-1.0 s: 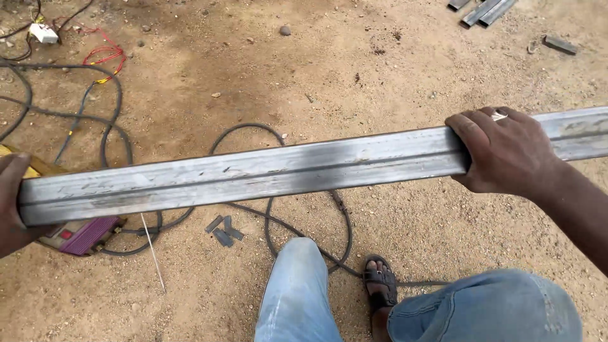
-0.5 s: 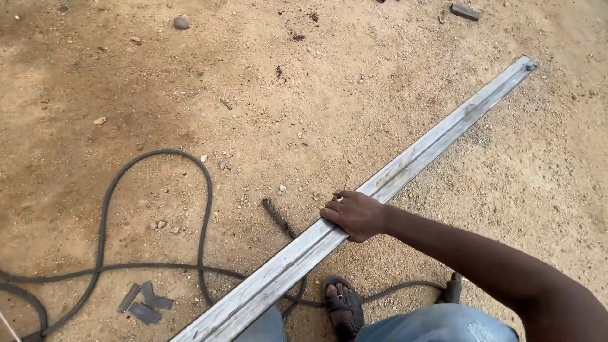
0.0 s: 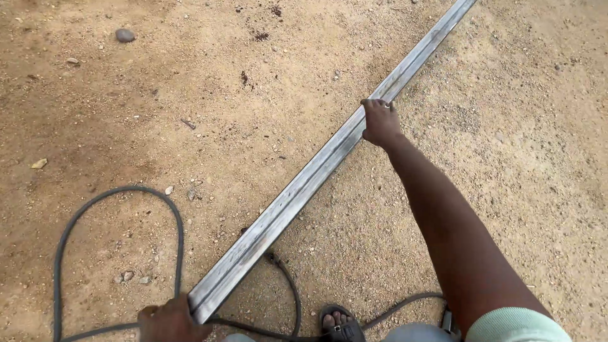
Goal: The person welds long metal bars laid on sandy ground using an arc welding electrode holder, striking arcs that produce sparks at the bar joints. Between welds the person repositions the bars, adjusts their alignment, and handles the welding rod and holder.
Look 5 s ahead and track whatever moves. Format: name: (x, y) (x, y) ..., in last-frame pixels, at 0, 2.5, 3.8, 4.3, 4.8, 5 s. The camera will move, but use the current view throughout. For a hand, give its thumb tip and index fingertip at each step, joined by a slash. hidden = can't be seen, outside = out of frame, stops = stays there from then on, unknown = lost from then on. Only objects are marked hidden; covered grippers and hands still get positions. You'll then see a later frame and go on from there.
long rectangular steel tube: (342, 144) (286, 190) stops
black electrode holder with welding rod: (448, 318) (399, 263) hidden hidden (371, 251) (349, 257)
small flat metal plate: hidden (219, 268) (229, 257) stops
left hand: (206, 324)/(185, 306) (234, 264)/(233, 258) (251, 260)/(246, 254) stops
right hand: (367, 137)/(358, 110) (421, 283)/(434, 269) unknown

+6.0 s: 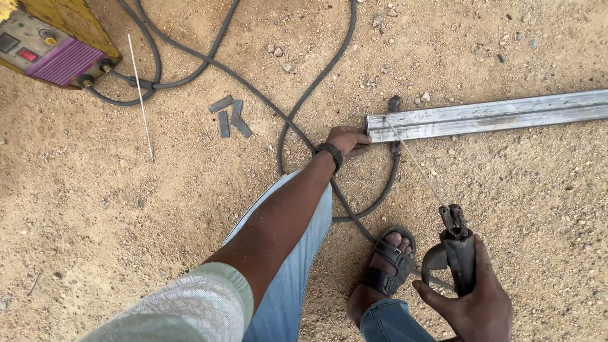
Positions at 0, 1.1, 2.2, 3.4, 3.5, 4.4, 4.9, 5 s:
black electrode holder with welding rod: (459, 258) (438, 256) (441, 255) (444, 291) (443, 290) (441, 288) (469, 289) (479, 286)
left hand: (369, 140)/(367, 134) (367, 140)/(367, 134) (367, 138)/(367, 135) (367, 127)/(366, 128) (364, 119)/(366, 128) (356, 104)/(352, 115) (354, 100)/(356, 124) (351, 98)/(356, 122)
right hand: (420, 282)/(486, 241) (398, 278)/(460, 237) (400, 280)/(462, 237) (409, 314)/(468, 272) (408, 313)/(466, 271) (406, 311)/(463, 268) (434, 307)/(478, 273) (464, 300)/(476, 272)

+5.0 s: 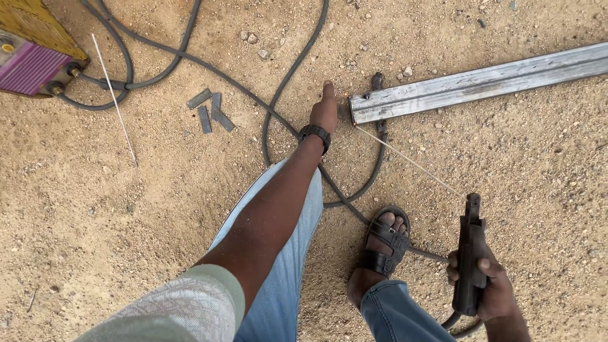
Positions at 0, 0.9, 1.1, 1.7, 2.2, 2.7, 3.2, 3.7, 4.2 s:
black electrode holder with welding rod: (470, 258) (440, 266) (433, 266) (429, 262) (428, 262) (428, 262) (427, 263) (430, 264) (440, 265)
left hand: (328, 82)/(338, 106) (398, 229)/(401, 237) (406, 256)/(414, 264) (401, 256)/(409, 268) (401, 256)/(408, 269) (399, 257)/(407, 270) (402, 257)/(410, 272) (401, 257)/(408, 271) (404, 250)/(407, 261)
right hand: (455, 274)/(467, 245) (408, 289)/(459, 245) (402, 292)/(452, 245) (396, 290)/(445, 242) (396, 290)/(444, 244) (396, 291)/(443, 243) (395, 291)/(443, 243) (397, 291)/(448, 244) (401, 289)/(454, 245)

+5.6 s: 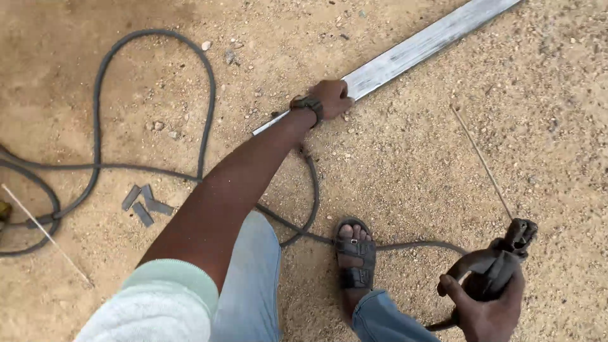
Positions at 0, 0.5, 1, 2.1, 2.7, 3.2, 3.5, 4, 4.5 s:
long rectangular steel tube: (399, 60) (335, 103) stops
black electrode holder with welding rod: (494, 271) (377, 229) (343, 231) (343, 230) (340, 230) (358, 234) (379, 258) (367, 259) (364, 259)
left hand: (341, 108)/(333, 103) (364, 254)/(373, 241) (344, 248)/(357, 241) (340, 245)/(353, 237) (338, 243)/(353, 237) (350, 249)/(363, 237) (375, 280)/(388, 274) (367, 287)/(362, 295) (366, 285)/(361, 295)
right hand: (438, 275)/(478, 252) (365, 267)/(389, 204) (336, 271)/(349, 206) (335, 269)/(348, 206) (332, 274)/(345, 206) (344, 274)/(361, 210) (367, 289)/(382, 229) (366, 293)/(368, 236) (363, 293)/(365, 235)

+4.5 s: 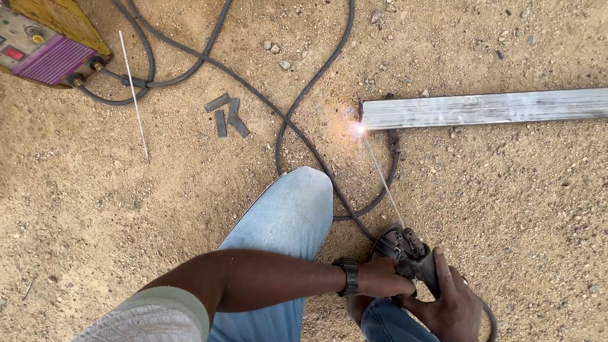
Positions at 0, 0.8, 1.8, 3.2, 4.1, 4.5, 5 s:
black electrode holder with welding rod: (423, 267) (428, 267) (424, 266) (423, 224) stops
left hand: (409, 289)/(397, 295) (410, 290)/(394, 294) (405, 292)/(397, 296) (407, 250)/(401, 259) stops
right hand: (402, 295)/(440, 247) (404, 295)/(445, 250) (402, 296)/(442, 244) (400, 263)/(444, 205) (401, 265)/(437, 202) (402, 261)/(441, 201) (404, 261)/(442, 201)

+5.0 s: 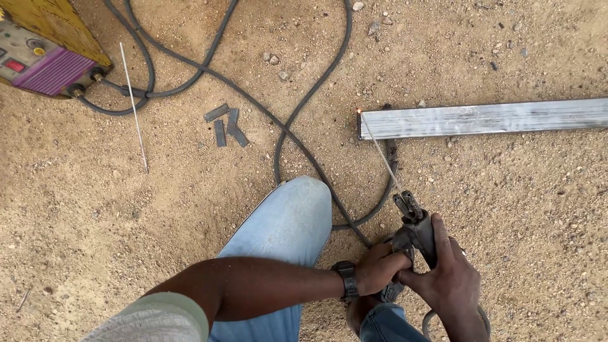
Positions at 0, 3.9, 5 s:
left hand: (407, 259)/(403, 268) outside outside
right hand: (403, 274)/(440, 214) outside outside

